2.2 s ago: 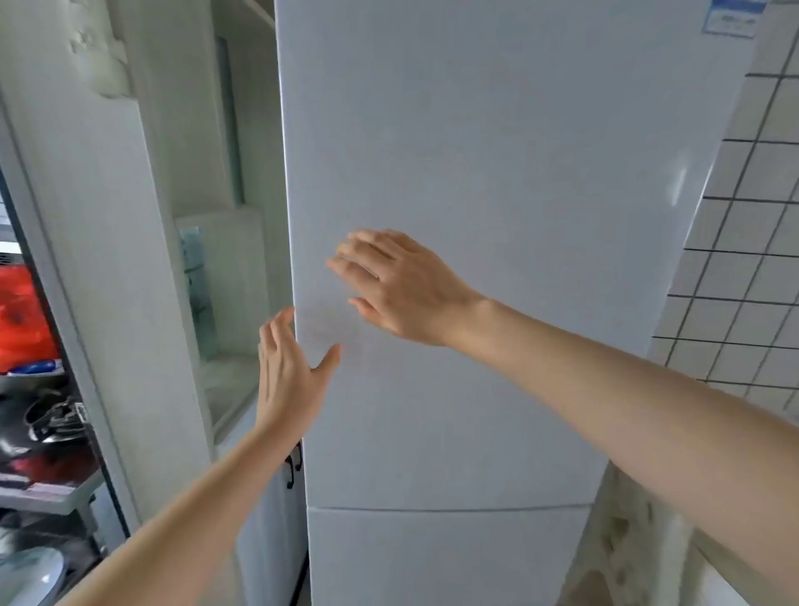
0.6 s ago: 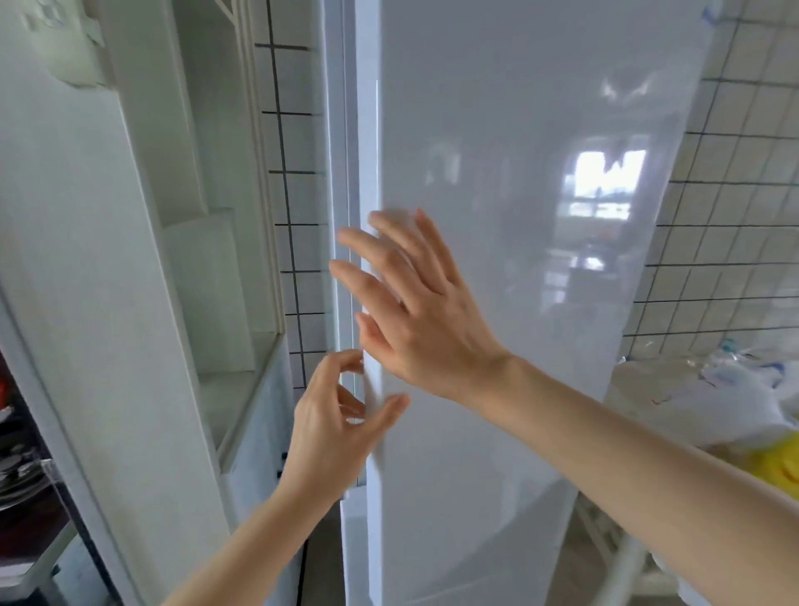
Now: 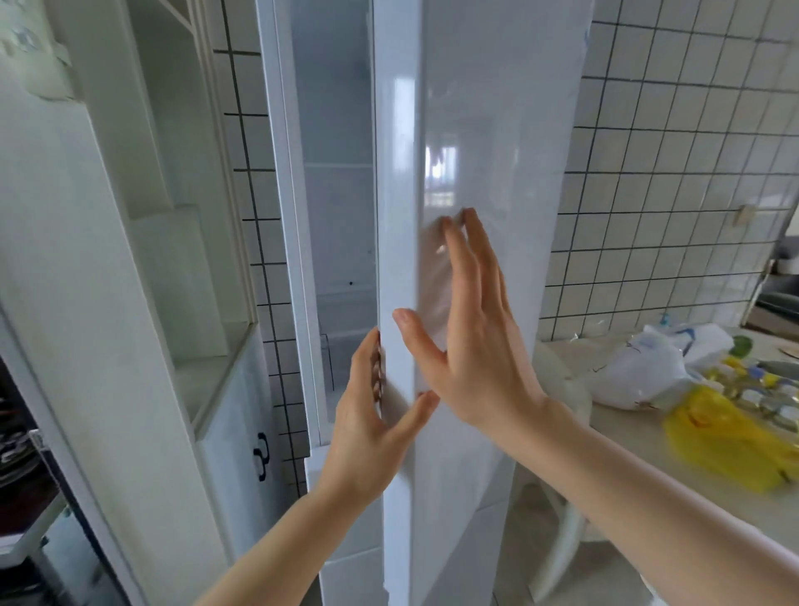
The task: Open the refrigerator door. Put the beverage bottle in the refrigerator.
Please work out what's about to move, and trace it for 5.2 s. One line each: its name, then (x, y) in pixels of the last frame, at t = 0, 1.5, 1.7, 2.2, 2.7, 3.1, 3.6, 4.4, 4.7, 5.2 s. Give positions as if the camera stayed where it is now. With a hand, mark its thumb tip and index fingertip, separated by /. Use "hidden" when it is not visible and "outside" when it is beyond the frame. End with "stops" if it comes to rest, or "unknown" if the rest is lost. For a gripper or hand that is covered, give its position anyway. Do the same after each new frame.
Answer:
white upper refrigerator door: (462, 237) (742, 252) (748, 246) (701, 244) (692, 255) (721, 415) stops
left hand: (434, 395)/(385, 327) outside outside outside outside outside outside outside/(789, 404) outside/(797, 412) outside/(773, 416)
right hand: (399, 304)/(450, 216) outside outside outside outside outside outside outside outside outside

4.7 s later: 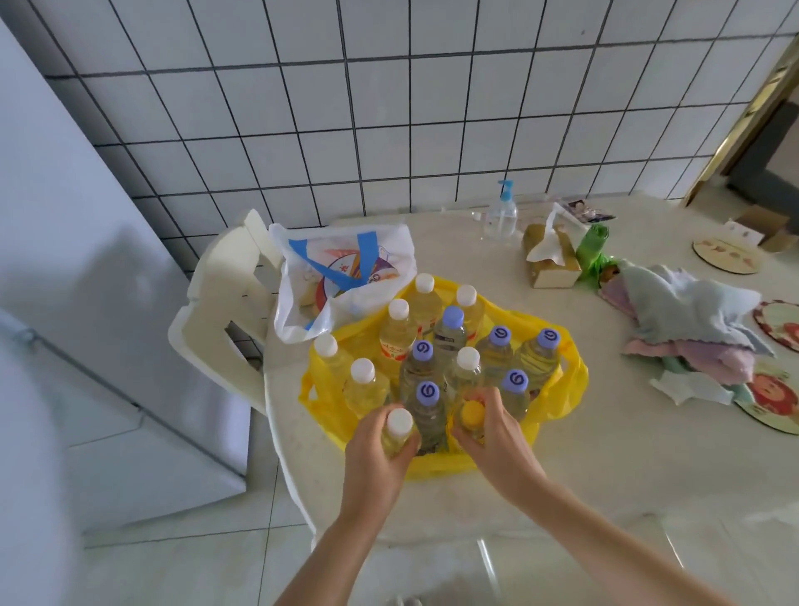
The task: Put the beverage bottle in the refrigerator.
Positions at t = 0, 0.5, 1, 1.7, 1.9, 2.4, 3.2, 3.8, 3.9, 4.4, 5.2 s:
clear water bottle with white cap and red-white label: (397, 434) (404, 438) (382, 401) outside outside hidden outside outside outside outside outside
bottle with yellow cap and yellow label: (471, 422) (465, 432) (481, 398) (399, 584) outside hidden outside outside outside outside outside
left hand: (420, 437)/(405, 407) (426, 449)/(397, 400) (418, 407)/(378, 372) outside/(235, 596) outside unknown
right hand: (452, 426)/(469, 402) (448, 451)/(457, 400) (461, 422)/(479, 373) outside/(368, 512) outside unknown

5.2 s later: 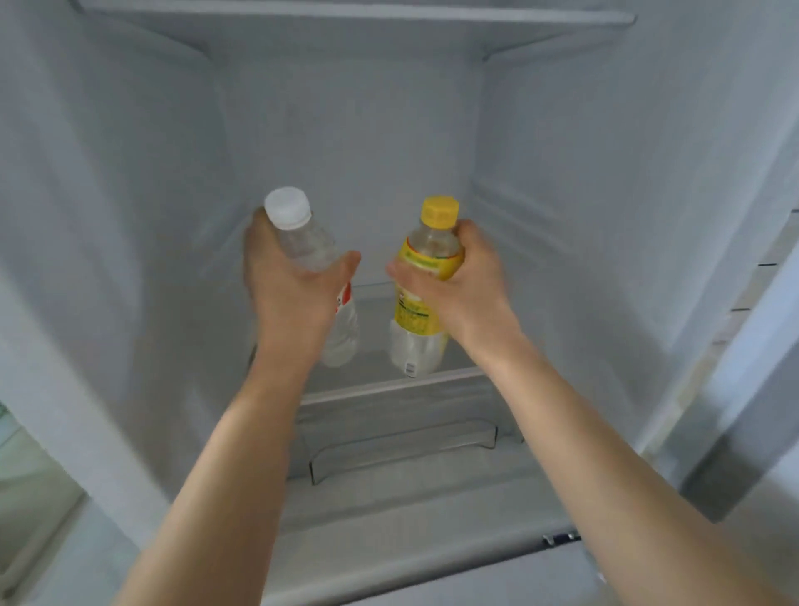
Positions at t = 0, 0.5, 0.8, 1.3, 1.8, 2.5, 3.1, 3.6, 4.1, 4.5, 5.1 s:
clear water bottle with white cap and red-white label: (315, 277) (321, 283) (318, 283) (300, 265) (284, 247) (289, 245) (289, 239) (289, 239) (289, 239) hidden hidden
bottle with yellow cap and yellow label: (426, 287) (399, 280) (400, 280) (376, 262) (347, 240) (336, 238) (337, 238) (337, 238) (337, 238) hidden hidden
left hand: (357, 252)/(301, 220) (351, 251)/(307, 221) (354, 295)/(291, 247) (331, 279)/(287, 257) (315, 261)/(272, 238) (318, 258)/(279, 236) (293, 286)/(286, 274) (394, 448)/(401, 437) outside unknown
right hand: (386, 263)/(422, 235) (365, 258)/(398, 230) (375, 307)/(408, 255) (354, 296)/(384, 267) (328, 269)/(354, 245) (318, 264)/(343, 245) (372, 272)/(376, 263) (472, 406)/(471, 383) outside unknown

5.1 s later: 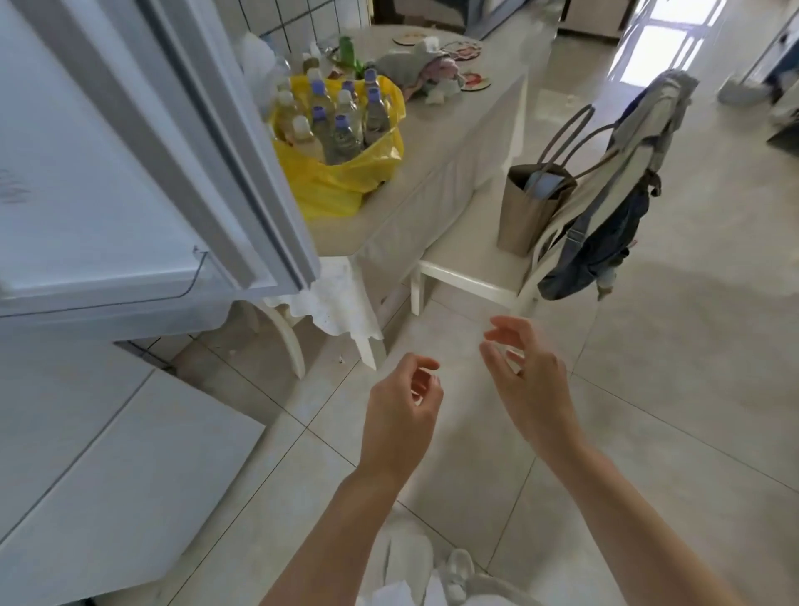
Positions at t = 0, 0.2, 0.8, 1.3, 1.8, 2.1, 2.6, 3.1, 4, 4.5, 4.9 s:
clear water bottle with white cap and red-white label: (306, 141) (306, 141) (306, 141) (306, 141) (309, 152) (316, 165) (313, 152) (349, 129) (492, 289) (517, 541) outside
Ganten water bottle with blue cap and blue label: (345, 140) (345, 140) (345, 140) (345, 140) (346, 144) (346, 148) (344, 126) (387, 90) (509, 229) (509, 403) (442, 544)
left hand: (435, 376)/(443, 369) (426, 307)/(430, 301) (380, 168)/(376, 156) (330, 138)/(308, 129) (320, 135)/(291, 132) (331, 150)/(296, 146) (328, 136)/(293, 137) (367, 117)/(325, 105) (510, 265)/(495, 268) (537, 486)/(521, 567) outside
right hand: (482, 345)/(489, 322) (477, 290)/(480, 274) (402, 146)/(402, 142) (359, 127)/(361, 120) (342, 153)/(342, 136) (343, 166)/(339, 139) (339, 144)/(339, 117) (385, 114)/(381, 79) (525, 250)/(481, 222) (532, 428)/(479, 399) (471, 574)/(403, 541)

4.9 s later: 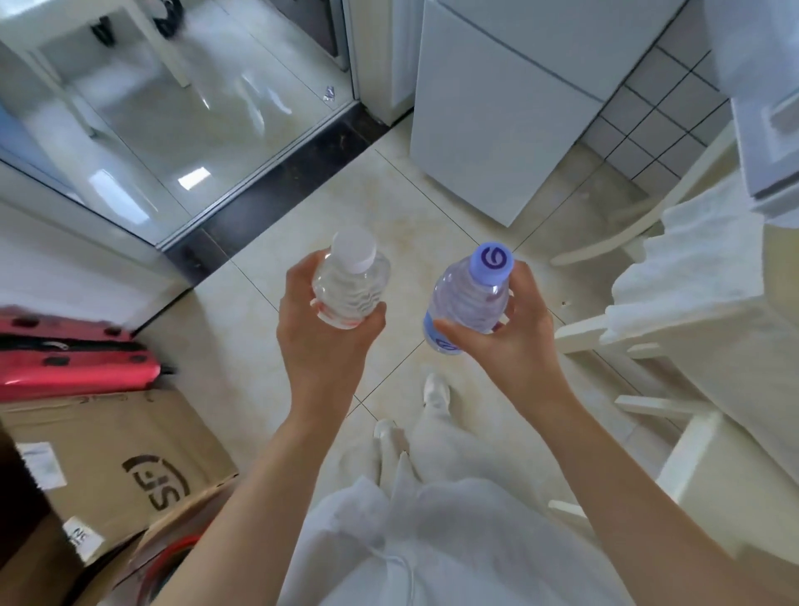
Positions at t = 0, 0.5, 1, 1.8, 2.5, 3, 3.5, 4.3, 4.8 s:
clear water bottle with white cap and red-white label: (348, 284) (405, 57) outside outside outside outside outside outside outside
Ganten water bottle with blue cap and blue label: (467, 300) (500, 62) outside outside outside outside outside outside outside
left hand: (386, 306)/(330, 256) (433, 106)/(392, 45) outside outside outside outside outside outside outside
right hand: (436, 324)/(476, 265) (474, 97)/(500, 57) outside outside outside outside outside outside outside

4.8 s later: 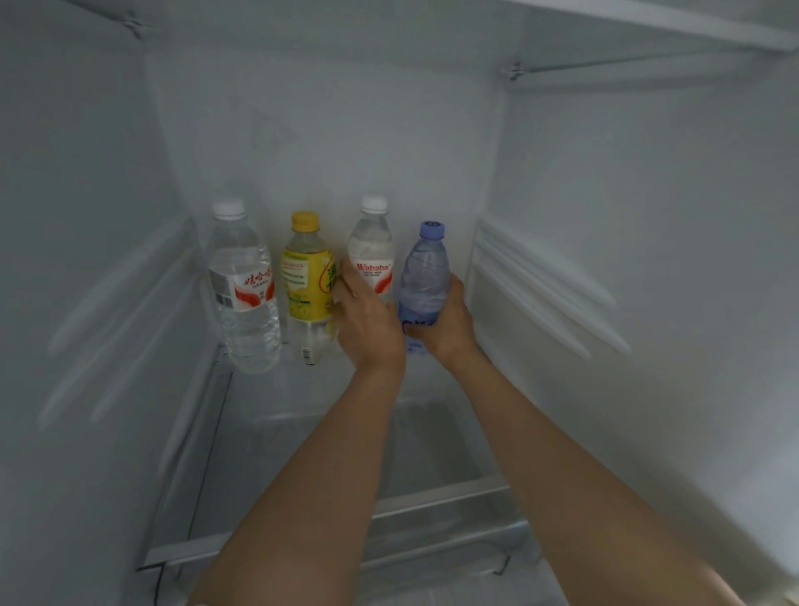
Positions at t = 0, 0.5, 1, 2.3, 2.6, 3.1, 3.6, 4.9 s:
clear water bottle with white cap and red-white label: (372, 269) (368, 277) (364, 294) hidden hidden hidden hidden hidden
Ganten water bottle with blue cap and blue label: (423, 286) (424, 286) (424, 308) hidden hidden hidden hidden hidden
left hand: (385, 295)/(338, 262) (381, 323)/(335, 281) (391, 383)/(385, 356) unknown
right hand: (405, 313)/(431, 280) (414, 334)/(427, 331) (438, 395)/(448, 370) unknown

